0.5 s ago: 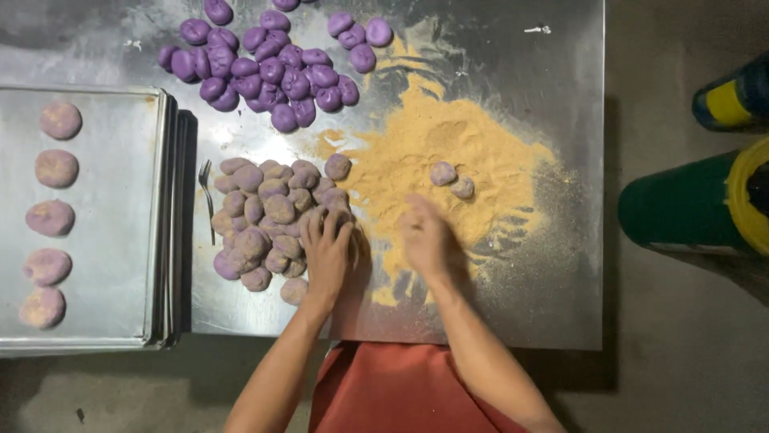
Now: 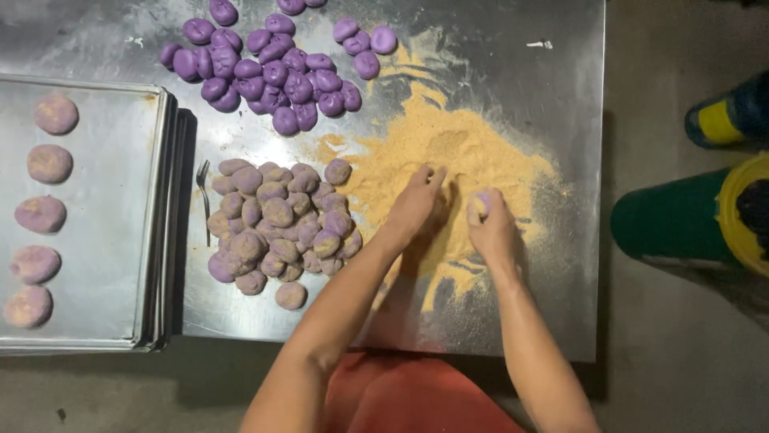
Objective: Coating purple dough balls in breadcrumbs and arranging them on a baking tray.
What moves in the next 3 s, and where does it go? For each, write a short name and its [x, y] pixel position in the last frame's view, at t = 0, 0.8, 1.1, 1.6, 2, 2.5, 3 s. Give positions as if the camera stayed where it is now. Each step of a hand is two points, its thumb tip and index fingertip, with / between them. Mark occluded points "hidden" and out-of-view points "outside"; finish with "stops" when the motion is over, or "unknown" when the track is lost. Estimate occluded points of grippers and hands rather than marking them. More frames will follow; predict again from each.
left hand: [438, 190]/[447, 174] [298, 196]/[300, 179] [382, 123]/[396, 135] [434, 119]/[440, 116] [436, 108]/[460, 124] [420, 26]/[434, 44] [384, 28]/[408, 31]
right hand: [463, 205]/[466, 192] [357, 190]/[368, 167] [464, 177]/[469, 159] [417, 184]/[420, 173] [447, 100]/[451, 77] [510, 57]/[519, 38] [515, 54]/[517, 35]

